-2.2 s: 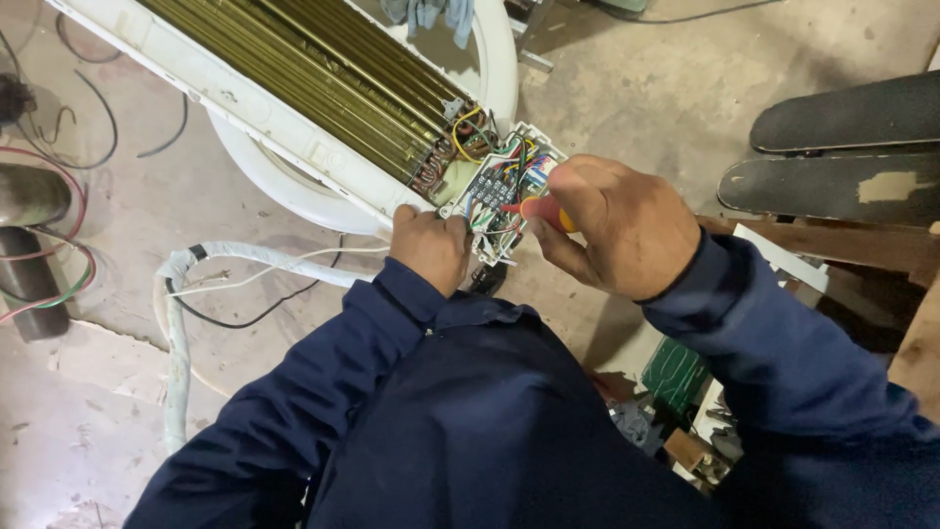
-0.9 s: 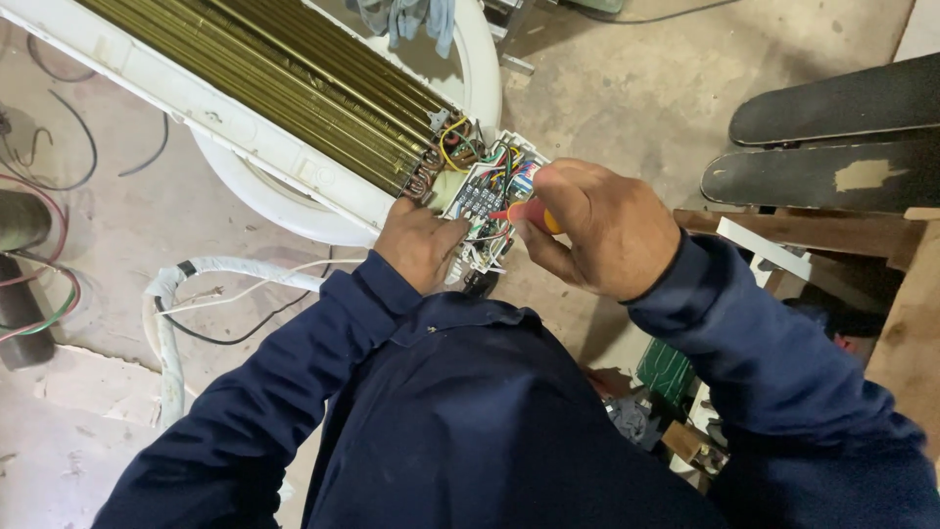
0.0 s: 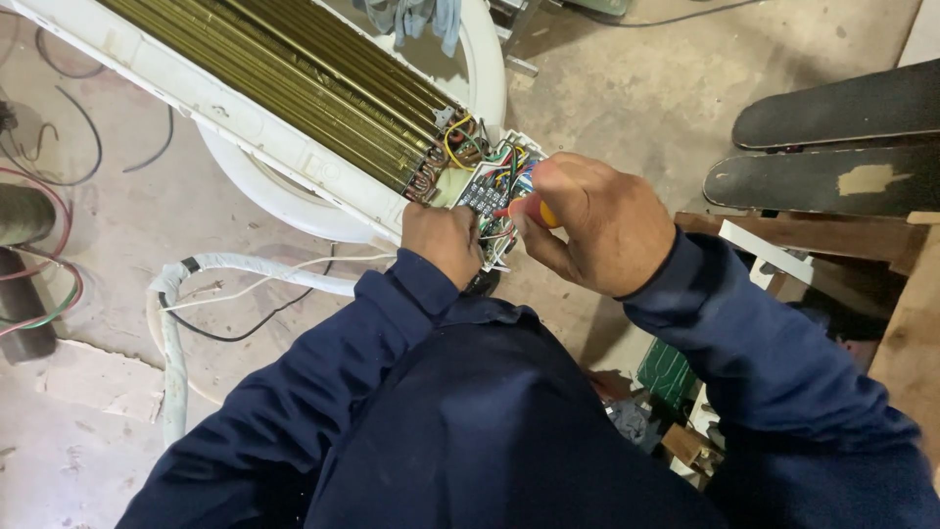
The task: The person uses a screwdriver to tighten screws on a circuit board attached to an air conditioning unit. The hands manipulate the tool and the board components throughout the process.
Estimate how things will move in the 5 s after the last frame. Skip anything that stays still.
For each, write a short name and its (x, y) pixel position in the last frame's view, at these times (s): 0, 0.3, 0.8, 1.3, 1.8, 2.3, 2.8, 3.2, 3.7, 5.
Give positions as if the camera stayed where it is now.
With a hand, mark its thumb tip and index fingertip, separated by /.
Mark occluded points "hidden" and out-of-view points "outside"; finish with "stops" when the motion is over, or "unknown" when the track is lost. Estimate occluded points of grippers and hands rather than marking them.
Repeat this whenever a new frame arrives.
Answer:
red and yellow screwdriver: (535, 210) (535, 209) (532, 210) (529, 207) (552, 196) (490, 217) (500, 215) (500, 181) (559, 186) (609, 205)
left hand: (476, 231)/(465, 237) (474, 225)/(465, 232) (475, 222)/(464, 228) (473, 217)/(464, 223) (460, 232)/(457, 238) (458, 230)/(456, 239) (467, 228)/(455, 238) (471, 230)/(461, 232) (469, 217)/(460, 224) (471, 208)/(466, 215)
right hand: (520, 218)/(538, 176) (518, 219)/(540, 176) (516, 219)/(540, 181) (517, 219)/(535, 183) (557, 203)/(570, 176) (492, 239)/(486, 229) (485, 225)/(489, 218) (501, 202)/(495, 189) (544, 200)/(539, 183) (580, 164)/(581, 166)

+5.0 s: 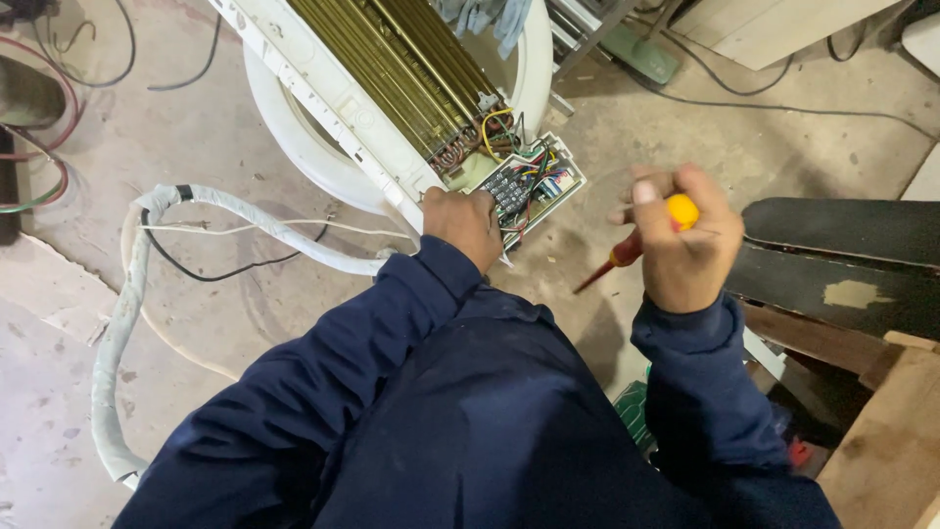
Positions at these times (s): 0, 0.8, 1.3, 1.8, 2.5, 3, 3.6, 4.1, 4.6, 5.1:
red and yellow screwdriver: (636, 245) (567, 215) (539, 213) (529, 209) (503, 212) (503, 200) (524, 201) (480, 206) (500, 199) (524, 199)
right hand: (621, 199)/(620, 202) (583, 214)/(598, 201) (546, 220)/(551, 204) (524, 226)/(538, 202) (519, 242)/(497, 212) (492, 226)/(520, 166) (523, 220)/(548, 191) (484, 241)/(508, 168) (508, 227)/(510, 202) (532, 203)/(561, 195)

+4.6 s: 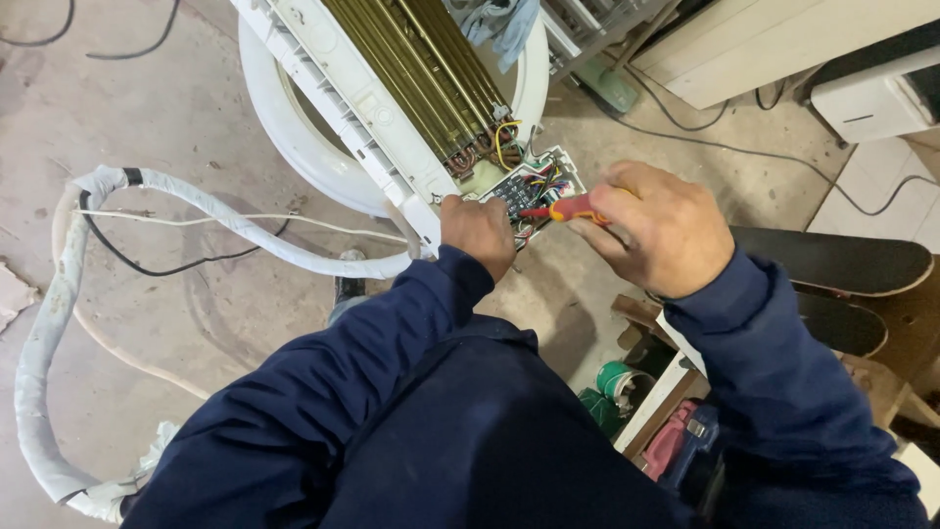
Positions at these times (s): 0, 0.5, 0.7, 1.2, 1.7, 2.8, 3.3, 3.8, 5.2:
red and yellow screwdriver: (570, 209) (572, 210) (569, 217) (566, 219) (562, 219) (553, 230) (624, 331) (564, 349) (567, 417)
left hand: (507, 221)/(500, 223) (506, 219)/(500, 223) (506, 220)/(501, 227) (505, 222)/(499, 224) (501, 223)/(497, 227) (500, 240)/(493, 230) (372, 316)/(400, 307) (397, 284)/(410, 291) (448, 341)/(465, 327)
right hand: (570, 235)/(584, 213) (580, 215)/(609, 210) (575, 247)/(584, 195) (575, 237)/(574, 212) (562, 250)/(569, 221) (547, 244)/(557, 232) (635, 346)/(676, 338) (577, 368)/(607, 332) (576, 436)/(622, 425)

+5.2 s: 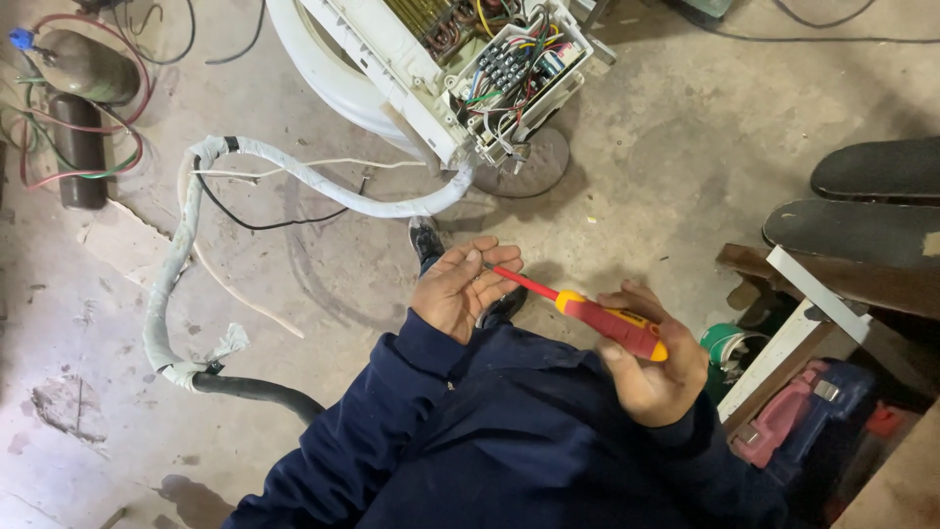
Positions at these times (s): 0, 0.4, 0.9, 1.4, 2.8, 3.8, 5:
red and yellow screwdriver: (583, 309) (587, 301) (588, 284) (604, 271) (591, 244) (584, 239) (548, 213)
small metal screw: (486, 266) (486, 266) (506, 244) (531, 226) (516, 196) (505, 192) (476, 158)
left hand: (471, 251)/(495, 242) (476, 253)/(494, 241) (447, 231)/(488, 241) (555, 197)/(528, 199) (463, 160)/(458, 187) (472, 160)/(454, 178) (475, 168)/(451, 146)
right hand: (605, 338)/(651, 311) (613, 318)/(613, 298) (627, 289)/(614, 280) (643, 275)/(620, 275) (632, 250)/(610, 252) (624, 247)/(608, 246) (578, 221)/(562, 224)

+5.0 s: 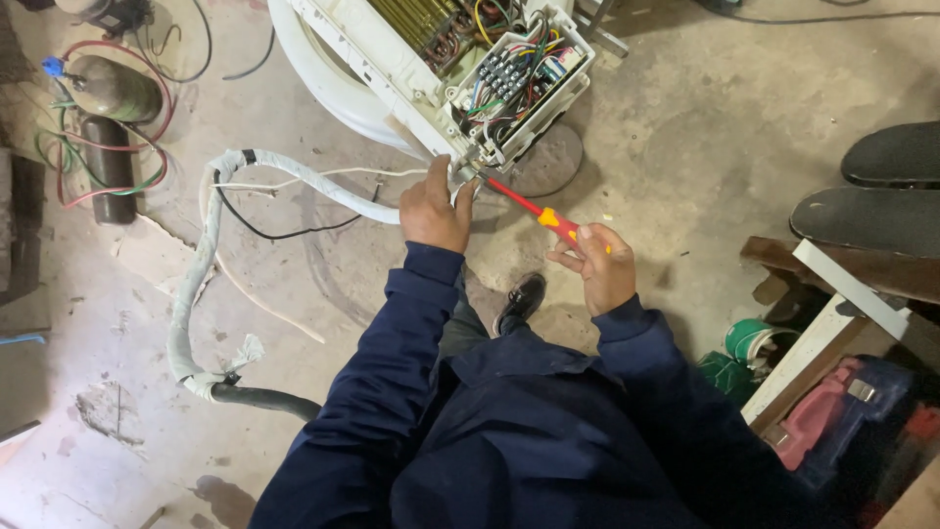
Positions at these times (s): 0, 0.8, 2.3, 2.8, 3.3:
red and yellow screwdriver: (554, 222) (545, 215) (519, 235) (527, 228) (534, 228)
left hand: (474, 182)/(448, 162) (472, 175)/(448, 148) (490, 179)/(494, 198) (500, 177)/(509, 196) (499, 172)/(511, 189)
right hand: (585, 229)/(569, 232) (574, 225)/(565, 223) (520, 277)/(537, 249) (541, 255)/(552, 236) (583, 233)/(543, 244)

